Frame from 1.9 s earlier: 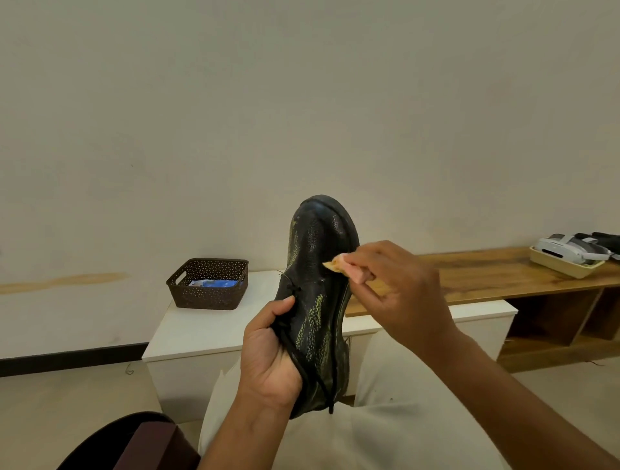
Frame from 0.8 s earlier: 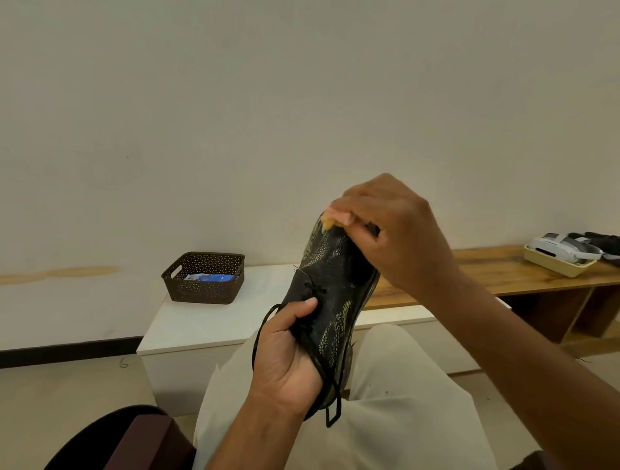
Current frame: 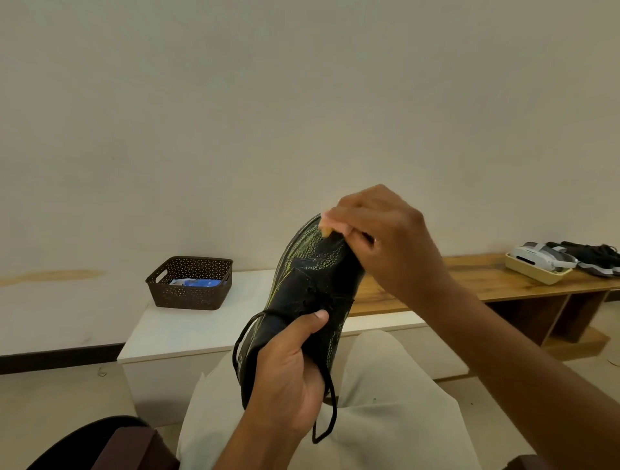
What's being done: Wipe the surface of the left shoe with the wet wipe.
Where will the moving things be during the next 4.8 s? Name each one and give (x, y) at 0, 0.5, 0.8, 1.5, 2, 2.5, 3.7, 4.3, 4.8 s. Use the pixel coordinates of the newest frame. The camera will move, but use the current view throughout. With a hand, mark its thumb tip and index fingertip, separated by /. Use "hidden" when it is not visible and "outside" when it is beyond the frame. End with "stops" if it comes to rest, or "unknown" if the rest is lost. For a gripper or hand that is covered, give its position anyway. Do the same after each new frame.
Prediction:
black leather lace-up shoe: (306, 296) (303, 297) (307, 297) (300, 298) (309, 304) (303, 304) (315, 315) (302, 307) (319, 299)
crumpled pink wet wipe: (330, 226) (318, 266) (345, 239) (336, 283) (339, 290) (331, 297) (334, 283) (323, 280) (356, 301)
left hand: (331, 317)/(323, 284) (327, 316)/(322, 281) (329, 319)/(319, 285) (325, 317)/(319, 279) (336, 337)/(332, 283) (344, 340)/(336, 289) (358, 353)/(350, 297) (340, 342)/(338, 297) (325, 333)/(328, 283)
right hand: (345, 221)/(333, 225) (331, 264)/(320, 261) (354, 238)/(348, 232) (344, 279)/(335, 272) (344, 285)/(339, 276) (338, 296)/(332, 281) (344, 278)/(339, 280) (333, 277)/(327, 272) (362, 300)/(358, 289)

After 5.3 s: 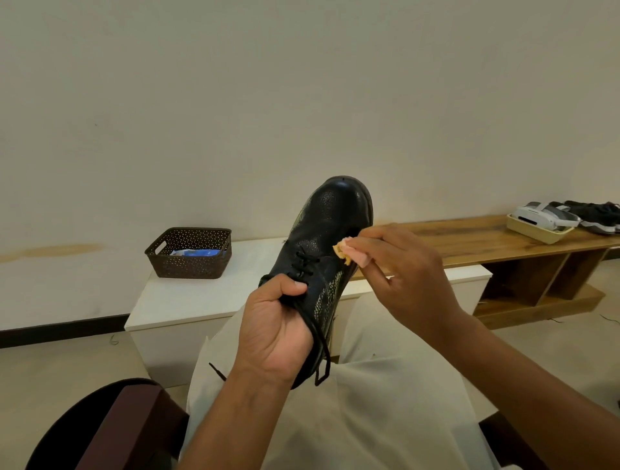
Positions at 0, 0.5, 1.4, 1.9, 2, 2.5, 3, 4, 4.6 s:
black leather lace-up shoe: (315, 265) (309, 260) (282, 284) (283, 290) (282, 291) (279, 301) (282, 302) (304, 261) (315, 268)
crumpled pink wet wipe: (349, 252) (369, 235) (326, 218) (305, 244) (322, 219) (307, 212) (328, 197) (374, 190) (372, 205)
left hand: (312, 289)/(324, 245) (308, 288)/(310, 240) (334, 294)/(341, 278) (348, 300)/(340, 254) (343, 303)/(350, 261) (346, 305)/(363, 283) (342, 307)/(354, 323) (305, 297)/(297, 248) (312, 298)/(323, 254)
right hand: (357, 248)/(351, 237) (375, 236)/(372, 226) (336, 214)/(329, 207) (314, 242)/(307, 232) (333, 216)/(328, 213) (316, 208)/(309, 211) (337, 193)/(325, 194) (374, 189)/(373, 182) (371, 204)/(373, 199)

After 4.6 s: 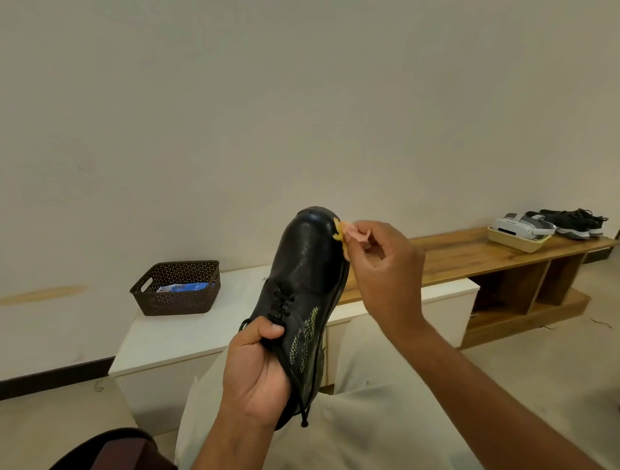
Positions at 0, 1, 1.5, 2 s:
black leather lace-up shoe: (298, 302) (261, 306) (261, 319) (261, 329)
crumpled pink wet wipe: (350, 235) (305, 256) (294, 277) (275, 308)
left hand: (296, 334)/(306, 287) (316, 314)/(308, 332) unknown
right hand: (348, 234)/(350, 230) (313, 256)/(304, 252) (303, 273)/(294, 268) (282, 301)/(273, 295)

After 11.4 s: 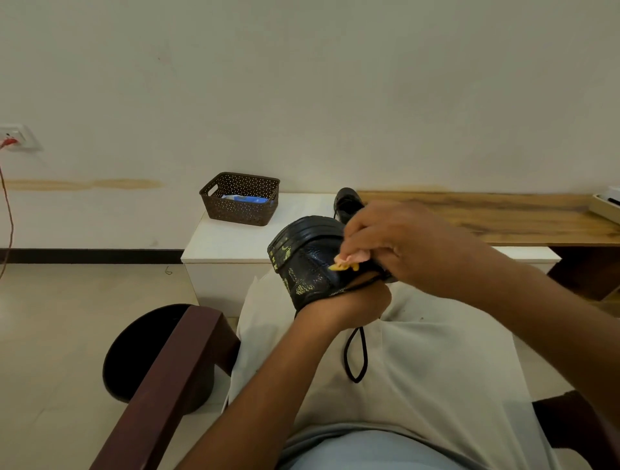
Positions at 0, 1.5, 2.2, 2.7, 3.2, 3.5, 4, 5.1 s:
black leather lace-up shoe: (318, 260) (396, 298) (400, 284) (411, 297) (420, 302) (407, 291) (405, 290) (390, 231)
crumpled pink wet wipe: (349, 260) (382, 261) (368, 220) (328, 269) (308, 288) (343, 260) (341, 262) (463, 172)
left hand: (375, 270)/(380, 257) (392, 313)/(426, 292) (404, 314)/(406, 306) (402, 310)/(387, 305) (407, 314)/(390, 314) (407, 309)/(400, 312) (400, 310)/(393, 314) (381, 228)/(393, 211)
right hand: (367, 248)/(341, 262) (382, 268)/(376, 267) (365, 221)/(379, 241) (322, 265)/(330, 269) (305, 281)/(323, 283) (332, 259)/(342, 266) (333, 262)/(338, 266) (457, 175)/(455, 170)

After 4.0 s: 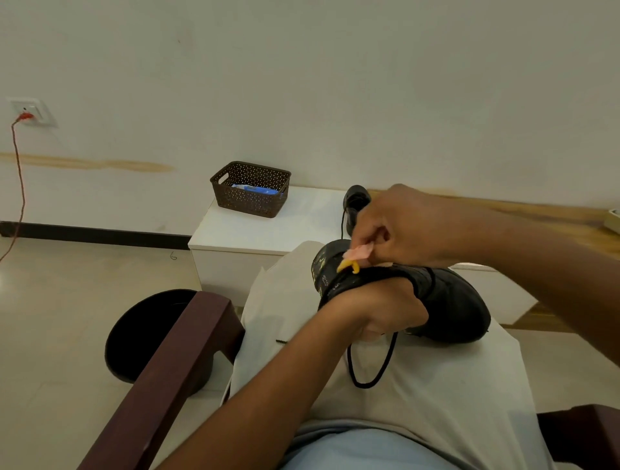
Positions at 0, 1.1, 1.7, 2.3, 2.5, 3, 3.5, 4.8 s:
black leather lace-up shoe: (417, 291) (406, 229) (392, 214) (384, 218) (378, 209) (377, 208) (378, 215) (386, 203)
crumpled pink wet wipe: (355, 257) (488, 174) (416, 196) (394, 201) (376, 215) (373, 224) (382, 199) (383, 228)
left hand: (410, 311)/(403, 314) (398, 226)/(410, 210) (361, 192)/(390, 185) (359, 197)/(391, 194) (353, 196)/(384, 195) (342, 192)/(381, 195) (347, 192)/(389, 194) (343, 181)/(415, 195)
right hand: (347, 256)/(351, 261) (482, 177)/(480, 171) (426, 197)/(418, 187) (405, 202)/(400, 197) (385, 222)/(377, 220) (386, 230)/(379, 223) (396, 203)/(393, 199) (399, 225)/(386, 219)

